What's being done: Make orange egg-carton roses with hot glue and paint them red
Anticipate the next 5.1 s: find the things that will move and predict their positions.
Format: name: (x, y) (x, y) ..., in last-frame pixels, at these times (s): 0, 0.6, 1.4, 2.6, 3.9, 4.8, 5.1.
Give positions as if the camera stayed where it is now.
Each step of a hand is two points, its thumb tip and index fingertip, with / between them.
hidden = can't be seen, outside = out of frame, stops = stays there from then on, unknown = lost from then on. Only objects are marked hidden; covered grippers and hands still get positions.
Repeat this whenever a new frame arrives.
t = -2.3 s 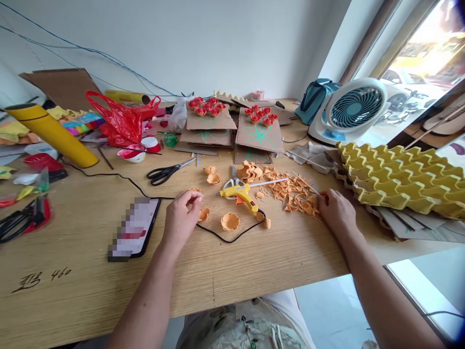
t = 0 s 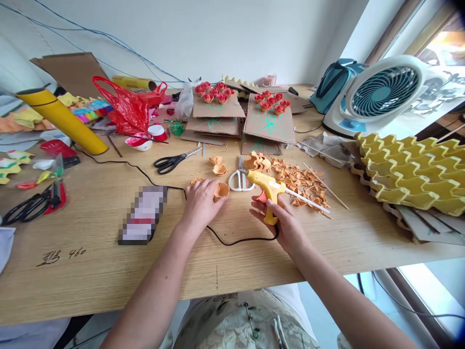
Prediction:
yellow hot glue gun: (269, 187) (274, 183) (276, 187) (269, 199) (257, 207) (249, 210) (248, 210)
orange four-petal carton piece: hidden (207, 201) (229, 206) (249, 220) (238, 219) stops
left hand: (224, 196)/(221, 184) (213, 204)/(209, 194) (235, 216)/(231, 200) (252, 226)/(245, 216) (237, 223)/(235, 220) (237, 224)/(240, 220) (234, 224)/(239, 219)
right hand: (269, 200)/(265, 196) (269, 199)/(272, 196) (266, 204)/(264, 199) (253, 207)/(255, 207) (246, 219)/(245, 214) (246, 221)/(248, 220) (246, 221)/(247, 220)

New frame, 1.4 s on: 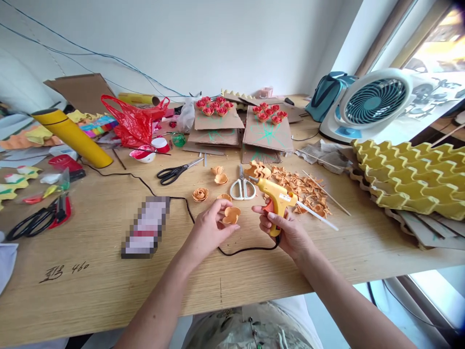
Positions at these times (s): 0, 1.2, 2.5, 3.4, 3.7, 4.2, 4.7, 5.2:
yellow hot glue gun: (277, 196) (271, 208) (259, 216) (251, 218) stops
orange four-petal carton piece: (231, 215) (252, 229) (241, 228) stops
left hand: (238, 225)/(233, 209) (255, 235)/(248, 225) (240, 232)/(238, 229) (240, 233)/(243, 229) (237, 233)/(242, 229) (237, 233)/(241, 230) (236, 233)/(239, 234) (241, 238)/(239, 234)
right hand: (267, 213)/(266, 208) (255, 216)/(257, 216) (249, 228)/(247, 223) (248, 231)/(251, 229) (249, 231)/(250, 230) (248, 231)/(249, 231) stops

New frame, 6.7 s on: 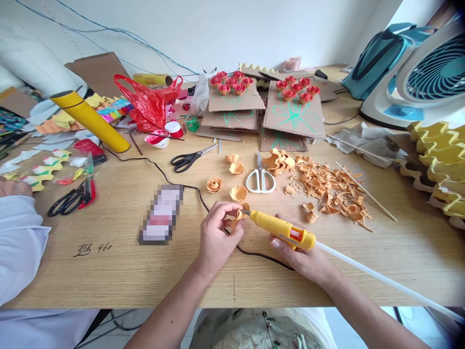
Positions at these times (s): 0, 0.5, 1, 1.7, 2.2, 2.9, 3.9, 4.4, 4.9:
yellow hot glue gun: (283, 230) (280, 234) (281, 236) (281, 235) (281, 236) (282, 235) (296, 224) (300, 215) (279, 209)
orange four-petal carton piece: (237, 216) (238, 216) (238, 217) (238, 216) (238, 216) (238, 216) (237, 214) (239, 214) (247, 221)
right hand: (270, 238)/(280, 249) (265, 240)/(280, 247) (267, 240)/(281, 250) (266, 239)/(282, 249) (267, 239)/(282, 250) (267, 239)/(282, 249) (281, 231)/(279, 235) (292, 222)/(284, 232) (254, 225)/(263, 218)

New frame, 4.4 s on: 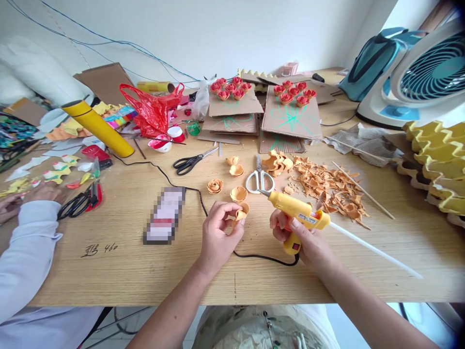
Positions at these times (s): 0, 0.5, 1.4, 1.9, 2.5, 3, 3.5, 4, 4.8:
yellow hot glue gun: (296, 213) (277, 208) (274, 208) (276, 210) (280, 208) (282, 208) (281, 206) (278, 209) (276, 209)
orange four-petal carton piece: (239, 213) (247, 220) (249, 221) (248, 220) (253, 222) (255, 225) (256, 225) (255, 227) (249, 222)
left hand: (240, 218)/(242, 212) (245, 223)/(248, 217) (250, 223)/(253, 220) (249, 221)/(249, 219) (254, 226)/(255, 219) (255, 227)/(258, 221) (250, 226)/(258, 221) (250, 228)/(255, 224) (245, 222)/(247, 218)
right hand: (289, 220)/(282, 230) (253, 223)/(262, 217) (252, 220)/(261, 220) (253, 223)/(261, 219) (257, 221)/(264, 217) (258, 221)/(266, 218) (259, 221)/(264, 217) (259, 221)/(263, 219) (256, 221)/(261, 219)

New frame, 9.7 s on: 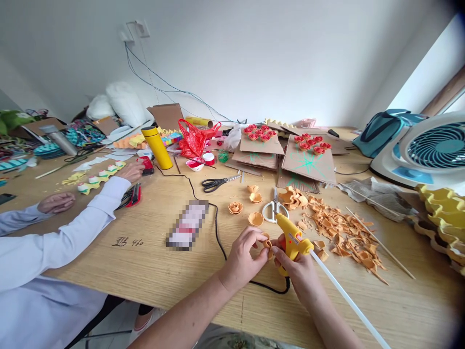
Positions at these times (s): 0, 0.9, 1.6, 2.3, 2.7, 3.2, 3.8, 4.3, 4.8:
left hand: (263, 247)/(267, 244) (262, 244)/(266, 241) (264, 243)/(271, 235) (264, 246)/(270, 239) stops

